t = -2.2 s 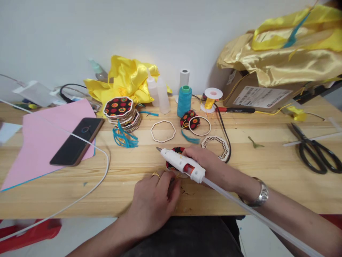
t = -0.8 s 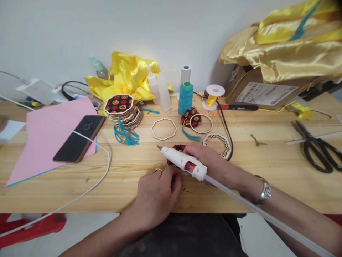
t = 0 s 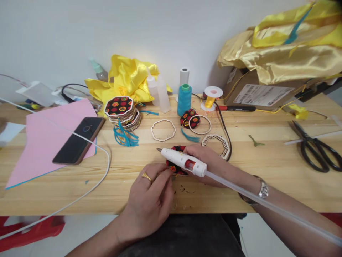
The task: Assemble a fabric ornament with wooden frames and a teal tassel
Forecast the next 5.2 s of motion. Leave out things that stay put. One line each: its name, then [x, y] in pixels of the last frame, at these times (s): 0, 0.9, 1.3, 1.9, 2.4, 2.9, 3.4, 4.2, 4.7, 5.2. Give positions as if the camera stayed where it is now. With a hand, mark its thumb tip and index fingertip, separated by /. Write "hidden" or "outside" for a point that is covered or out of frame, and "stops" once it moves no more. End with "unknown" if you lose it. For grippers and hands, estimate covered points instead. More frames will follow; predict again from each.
white hot glue gun: [184, 162] [186, 158] [186, 157] [193, 151] [229, 125] [232, 123] [235, 120] [249, 115] [264, 115] [282, 108]
left hand: [167, 182]/[175, 174] [176, 191]/[184, 175] [178, 190]/[184, 177] [166, 177]/[182, 169] [176, 174]/[185, 173] [180, 167]/[185, 156] [178, 166]/[185, 156] [152, 146]/[150, 159] [165, 146]/[170, 150] [169, 139]/[163, 156]
right hand: [182, 168]/[183, 164] [184, 164]/[177, 158] [184, 163]/[179, 159] [189, 160]/[190, 158] [206, 137]/[206, 135] [208, 133]/[209, 133] [210, 130]/[210, 131] [226, 124]/[221, 121] [243, 123]/[230, 122] [263, 118]/[253, 123]

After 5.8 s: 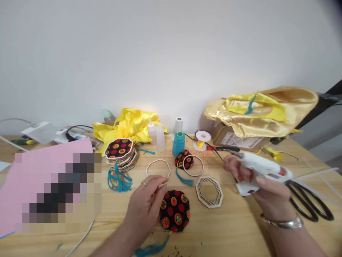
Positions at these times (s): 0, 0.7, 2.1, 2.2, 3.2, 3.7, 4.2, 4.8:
white hot glue gun: [263, 168] [254, 179] [252, 166] [250, 167] [198, 179] [200, 176] stops
small green cord loop: hidden hidden hidden hidden [184, 198] [183, 198] [184, 193] [183, 188]
right hand: [258, 180]/[249, 180] [241, 194]/[233, 182] [227, 174]/[228, 165] [227, 175]/[228, 168] [182, 196]/[183, 189] [186, 187]/[187, 185] stops

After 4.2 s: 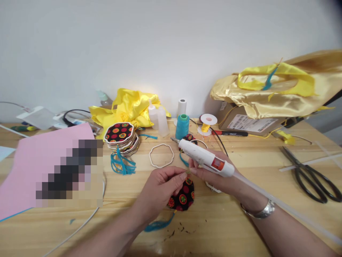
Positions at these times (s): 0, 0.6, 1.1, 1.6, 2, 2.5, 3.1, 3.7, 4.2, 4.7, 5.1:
white hot glue gun: [206, 158] [206, 157] [205, 161] [226, 144] [212, 155] [209, 156] [207, 157] [208, 157] [207, 158] [207, 159] [200, 166]
black patterned fabric ornament with teal tassel: [181, 194] [181, 194] [181, 194] [181, 194] [181, 191] [178, 186] [174, 180] [178, 195] [175, 207] [182, 194] [181, 193]
small green cord loop: [188, 176] [187, 171] [188, 173] [173, 162] hidden hidden hidden hidden [169, 235] [164, 232] [159, 229]
left hand: [188, 174]/[192, 177] [186, 173]/[189, 176] [186, 174]/[189, 181] [174, 163]/[174, 165] [174, 183]/[180, 187] unknown
right hand: [189, 169]/[191, 166] [191, 169]/[191, 166] [195, 165]/[195, 167] [210, 150]/[207, 147] [201, 168]/[201, 165] [200, 169]/[197, 163] [200, 171]/[195, 164] [200, 171]/[199, 167] [201, 173]/[198, 166] [200, 172]/[201, 168] [197, 183]/[206, 182]

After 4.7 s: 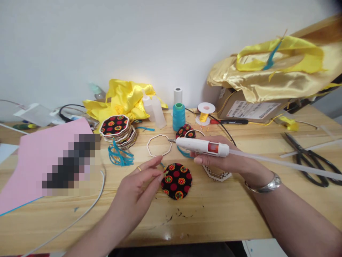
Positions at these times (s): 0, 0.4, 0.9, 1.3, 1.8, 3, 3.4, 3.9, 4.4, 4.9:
white hot glue gun: [202, 146] [194, 154] [194, 154] [198, 149] [190, 159] [181, 169] [193, 156] [212, 191] [205, 187] [207, 185]
black patterned fabric ornament with teal tassel: [176, 181] [176, 181] [174, 172] [173, 163] [171, 164] [168, 162] [172, 163] stops
small green cord loop: [159, 216] [154, 214] [147, 210] hidden hidden hidden hidden hidden hidden hidden
left hand: [161, 178]/[167, 178] [158, 209]/[162, 213] [148, 190]/[154, 188] [160, 181]/[166, 181] [167, 188]/[176, 189] [167, 183]/[175, 182] [168, 179]/[173, 180] stops
right hand: [193, 160]/[196, 156] [191, 171]/[201, 169] [192, 171]/[191, 169] [193, 164]/[194, 164] [186, 172]/[187, 166] [183, 174]/[184, 173] [183, 170]/[192, 165] [204, 204]/[218, 194] [197, 197]/[212, 190] [199, 195]/[215, 188]

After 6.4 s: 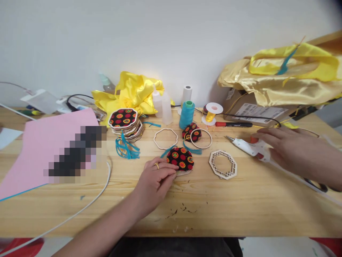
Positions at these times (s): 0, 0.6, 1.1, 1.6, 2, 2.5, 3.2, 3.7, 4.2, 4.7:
left hand: [174, 174]/[178, 175] [174, 174]/[179, 174] [172, 175]/[177, 175] [174, 179]/[179, 171] [175, 180]/[178, 178] [177, 179]/[179, 186] [178, 178]/[182, 181] [176, 175]/[177, 168] [175, 174]/[183, 173] [168, 176]/[179, 171]
right hand: [259, 149]/[250, 140] [185, 170]/[184, 172] [186, 167]/[185, 173] [185, 167]/[186, 173] [186, 167]/[186, 173] [187, 168]/[186, 173] [185, 167]/[187, 173] [186, 168]/[184, 172] stops

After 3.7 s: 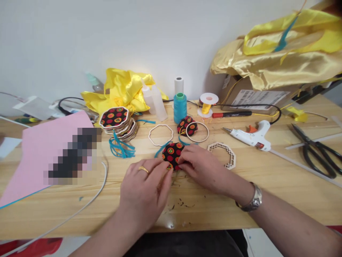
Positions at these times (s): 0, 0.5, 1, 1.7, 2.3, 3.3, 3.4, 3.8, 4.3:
black patterned fabric ornament with teal tassel: [173, 155] [173, 155] [173, 155] [173, 154] [174, 157] [168, 174] [167, 175] [166, 175] [166, 170]
small green cord loop: hidden [172, 181] [170, 180] [170, 181] [170, 182] [183, 197] [185, 198] [186, 179] [187, 159]
left hand: [169, 172]/[170, 165] [170, 171]/[179, 169] [162, 173]/[174, 168] [166, 173]/[178, 170] [155, 161]/[161, 140] [143, 183]/[147, 166] [142, 183]/[148, 168] [152, 166]/[167, 151] [147, 175]/[155, 157]
right hand: [181, 164]/[180, 168] [180, 164]/[180, 167] [180, 164]/[178, 168] [180, 166]/[178, 170] [196, 153]/[190, 148] [181, 154]/[171, 148] [178, 154]/[168, 149] [181, 213]/[173, 219] [196, 183]/[186, 188]

